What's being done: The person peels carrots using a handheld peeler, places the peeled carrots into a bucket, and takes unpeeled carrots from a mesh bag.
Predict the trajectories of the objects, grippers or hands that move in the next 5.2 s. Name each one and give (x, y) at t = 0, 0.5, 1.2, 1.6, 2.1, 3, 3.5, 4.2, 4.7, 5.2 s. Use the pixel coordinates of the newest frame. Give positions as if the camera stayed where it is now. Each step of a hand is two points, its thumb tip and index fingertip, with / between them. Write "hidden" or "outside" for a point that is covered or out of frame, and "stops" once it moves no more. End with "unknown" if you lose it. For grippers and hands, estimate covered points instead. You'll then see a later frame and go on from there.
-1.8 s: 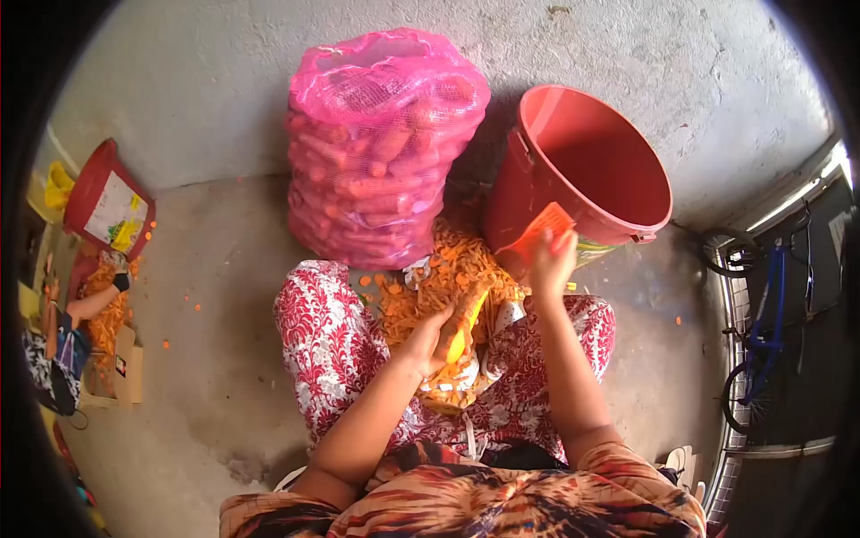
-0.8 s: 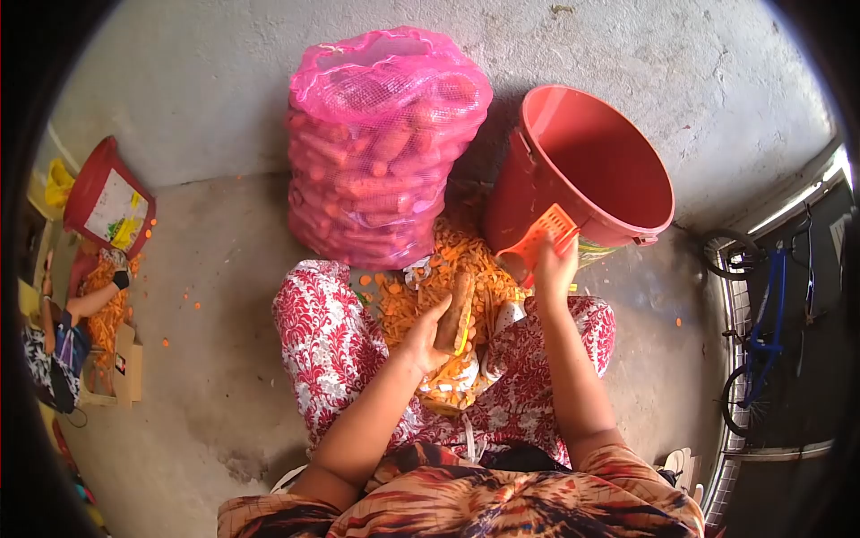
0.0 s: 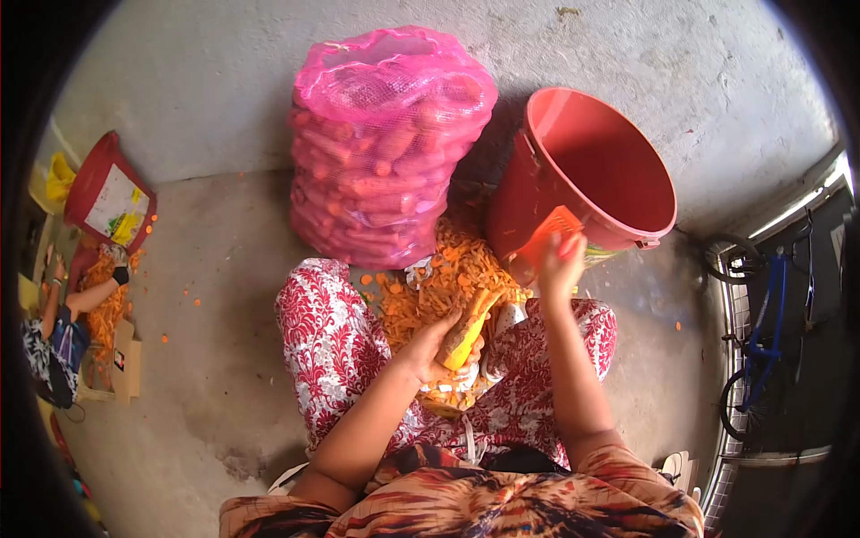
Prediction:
carrot: (466, 330) (456, 332) (462, 319) (460, 335) (456, 317) (454, 343) (445, 349) (440, 346) stops
orange plastic peeler: (546, 239) (472, 296) (535, 237) (488, 281) (506, 273) (549, 244) (469, 290) (457, 308) (456, 312) (459, 303)
red-handled knife: (505, 288) (509, 289) (560, 245) (518, 274) (534, 273) (570, 253) (501, 286) (493, 303) (488, 303) (496, 296)
left hand: (455, 305)/(480, 319) (447, 290)/(471, 293) (453, 296)/(473, 306) (454, 300)/(479, 315) (452, 292)/(477, 304) (445, 314)/(465, 336) (440, 312)/(463, 333) (438, 301)/(459, 305) (441, 315)/(460, 322) (440, 306)/(461, 310)
right hand: (558, 235)/(563, 241) (479, 286)/(486, 274) (539, 235)/(544, 227) (492, 273)/(501, 266) (509, 267)/(515, 259) (552, 238)/(559, 233) (475, 283)/(486, 276) (464, 304)/(472, 292) (466, 303)/(475, 295) (465, 296)/(473, 281)

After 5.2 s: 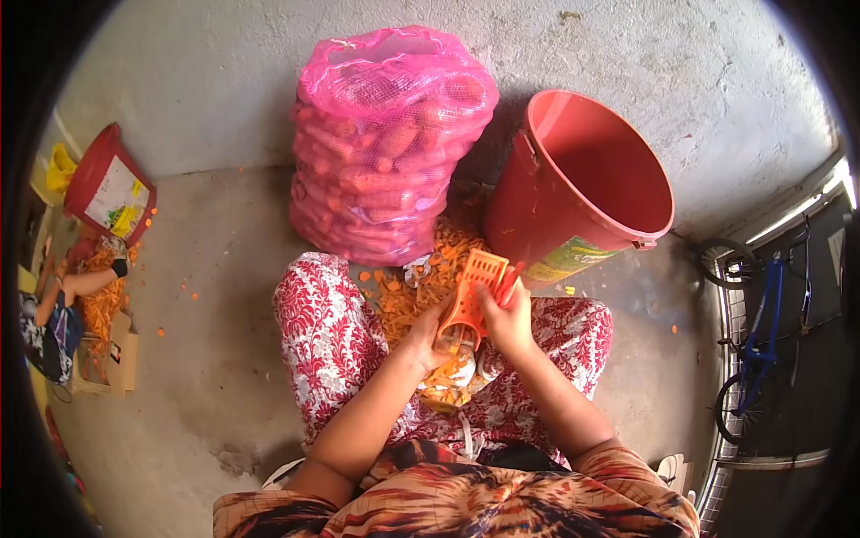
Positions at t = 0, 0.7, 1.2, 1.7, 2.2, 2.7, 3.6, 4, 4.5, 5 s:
carrot: (450, 334) (462, 323) (460, 333) (453, 327) (457, 335) (455, 318) (461, 327) (456, 328) (454, 312) (451, 297)
orange plastic peeler: (472, 292) (558, 238) (500, 270) (491, 288) (490, 288) (492, 289) (537, 266) (505, 280) (526, 278) (487, 330)
red-handled knife: (507, 285) (582, 244) (529, 271) (525, 283) (520, 284) (528, 285) (561, 267) (531, 285) (550, 274) (496, 316)
left hand: (450, 296)/(471, 300) (451, 303)/(474, 314) (458, 308)/(479, 322) (451, 300)/(471, 304) (455, 306)/(475, 316) (451, 296)/(471, 304) (457, 310)/(476, 317) (451, 309)/(471, 314) (456, 295)/(457, 290) (467, 309)/(453, 286)
right hand: (478, 284)/(485, 271) (565, 232)/(569, 231) (508, 266)/(514, 263) (497, 281)/(504, 270) (499, 282)/(507, 279) (498, 282)/(505, 271) (536, 261)/(542, 261) (506, 280)/(514, 276) (532, 273)/(531, 266) (490, 331)/(490, 321)

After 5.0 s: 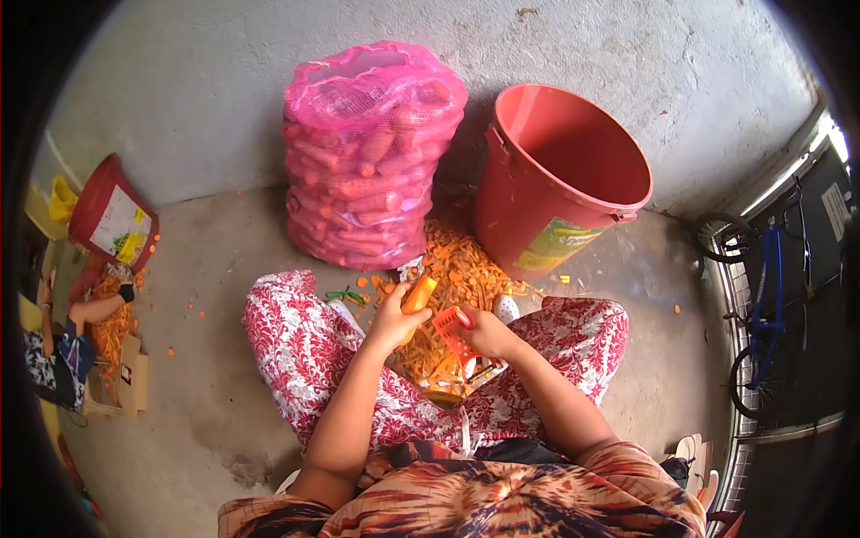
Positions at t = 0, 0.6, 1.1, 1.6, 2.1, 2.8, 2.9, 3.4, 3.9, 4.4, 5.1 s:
carrot: (415, 301) (438, 321) (431, 332) (438, 321) (439, 327) (432, 309) (424, 307) (434, 327) (427, 304) (421, 297) (429, 305)
orange plastic peeler: (454, 332) (506, 273) (453, 302) (513, 266) (489, 274) (491, 286) (470, 300) (460, 293) (474, 291) (452, 328) (454, 326)
red-handled knife: (462, 317) (528, 277) (477, 301) (532, 271) (508, 283) (508, 279) (488, 290) (484, 294) (490, 284) (459, 311) (461, 307)
left hand: (431, 312)/(418, 290) (431, 318)/(448, 306) (427, 307)/(447, 310) (431, 306)/(446, 310) (451, 338)/(451, 310) (440, 329)/(431, 301) (434, 330)/(422, 297) (446, 348)/(444, 311) (431, 329)/(421, 294) (417, 316)/(415, 285) (423, 323)/(425, 290)
right hand: (456, 333)/(458, 323) (504, 277)/(513, 274) (457, 303)/(474, 292) (513, 268)/(525, 265) (490, 282)/(506, 274) (497, 287)/(504, 283) (476, 302)/(485, 298) (467, 293)/(486, 293) (480, 294)/(490, 286) (458, 330)/(455, 314) (462, 321)/(464, 316)

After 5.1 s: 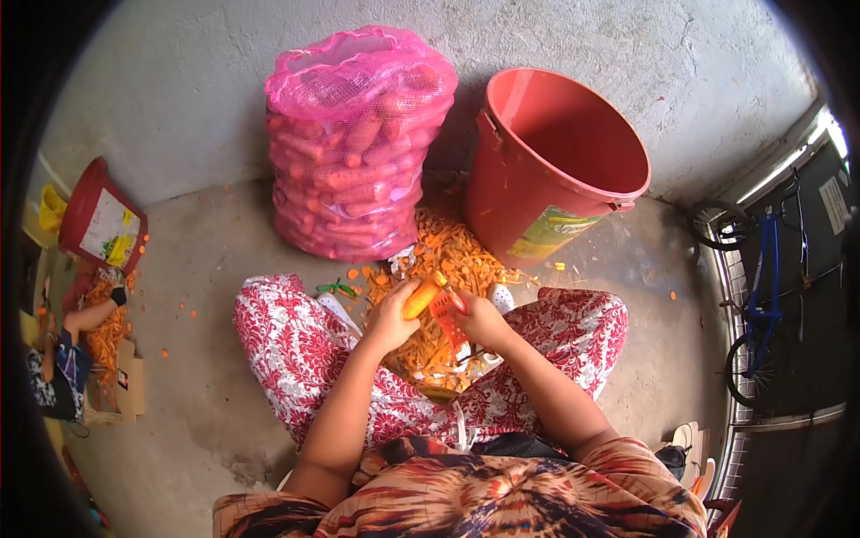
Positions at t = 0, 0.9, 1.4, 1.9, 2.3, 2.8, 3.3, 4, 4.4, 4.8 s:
carrot: (421, 297) (421, 308) (426, 307) (416, 293) (431, 303) (447, 313) (413, 292) (436, 310) (431, 303) (431, 304)
orange plastic peeler: (447, 319) (449, 326) (446, 332) (444, 341) (457, 335) (452, 330) (450, 309) (472, 265) (514, 234) (459, 261)
red-handled knife: (454, 299) (453, 304) (444, 318) (440, 325) (448, 320) (449, 290) (459, 289) (498, 262) (536, 238) (482, 260)
left hand: (415, 316)/(416, 282) (418, 333)/(425, 306) (429, 338)/(438, 303) (418, 296)/(420, 279) (440, 315)/(435, 298) (449, 334)/(445, 313) (424, 307)/(414, 289) (443, 326)/(445, 310) (437, 329)/(439, 314) (441, 322)/(440, 313)
right hand: (455, 313)/(457, 308) (453, 319)/(452, 315) (448, 332)/(452, 325) (442, 335)/(444, 334) (456, 334)/(453, 334) (441, 310)/(448, 295) (454, 297)/(455, 297) (472, 260)/(485, 258) (509, 236)/(524, 242) (461, 260)/(476, 258)

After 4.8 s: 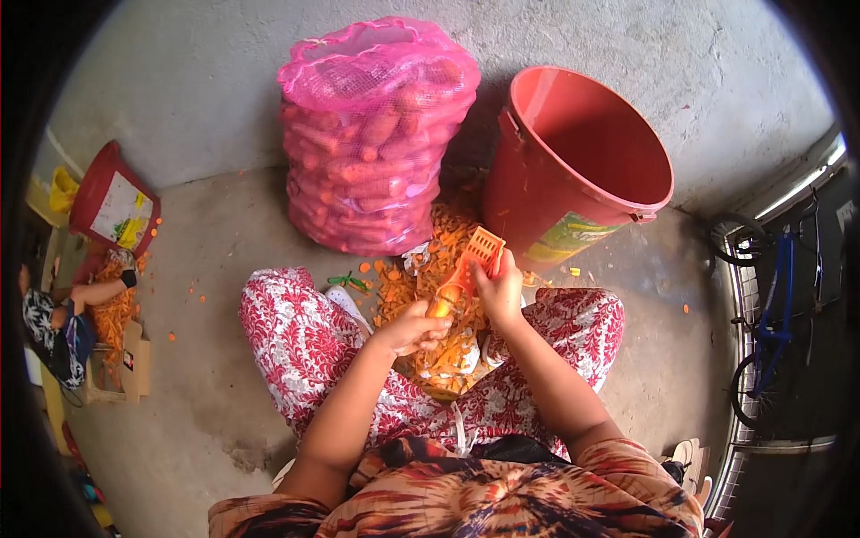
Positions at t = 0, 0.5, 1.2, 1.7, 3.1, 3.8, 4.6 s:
carrot: (441, 307) (435, 308) (432, 298) (410, 289) (428, 307) (476, 329) (661, 436)
orange plastic peeler: (472, 264) (534, 233) (496, 256) (449, 323) (446, 330) (447, 326) (449, 322)
red-handled knife: (496, 264) (560, 233) (516, 256) (457, 307) (451, 315) (452, 308) (452, 302)
left hand: (450, 325)/(449, 315) (436, 336)/(443, 321) (436, 312)/(434, 295) (418, 299)/(399, 279) (425, 321)/(423, 302) (456, 334)/(499, 288) (646, 474)/(687, 396)
right hand: (475, 263)/(490, 261) (537, 229)/(545, 232) (499, 253)/(507, 248) (450, 322)/(453, 309) (455, 327)/(452, 318) (448, 327)/(454, 316) (454, 313)/(456, 305)

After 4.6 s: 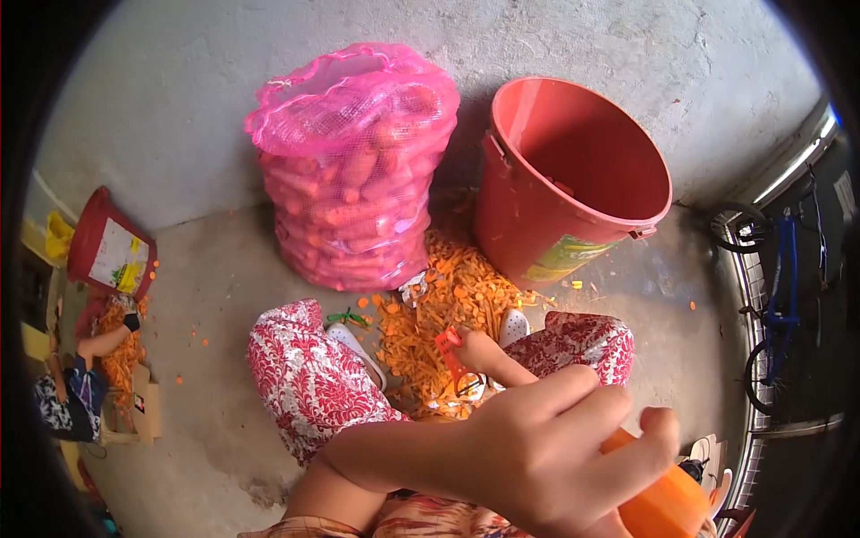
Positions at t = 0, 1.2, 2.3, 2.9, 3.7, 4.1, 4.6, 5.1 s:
orange plastic peeler: (451, 356) (445, 364) (434, 363) (428, 336) (430, 340) (455, 303) (694, 487) (593, 358)
red-handled knife: (453, 336) (440, 348) (429, 348) (424, 323) (424, 326) (447, 321) outside (616, 433)
carrot: hidden hidden hidden hidden (331, 61) (301, 251) (331, 284) (348, 269)
left hand: (638, 524)/(677, 458) (405, 76)/(387, 46) (334, 126)/(328, 111) (336, 130)/(319, 124) (327, 70)/(324, 71) (296, 253)/(298, 239) (328, 286)/(335, 281) (348, 283)/(350, 274)
right hand: (455, 348)/(457, 339) (447, 361)/(446, 345) (431, 354)/(439, 345) (430, 330)/(433, 326) (429, 333)/(435, 326) (482, 325)/(462, 264) unknown

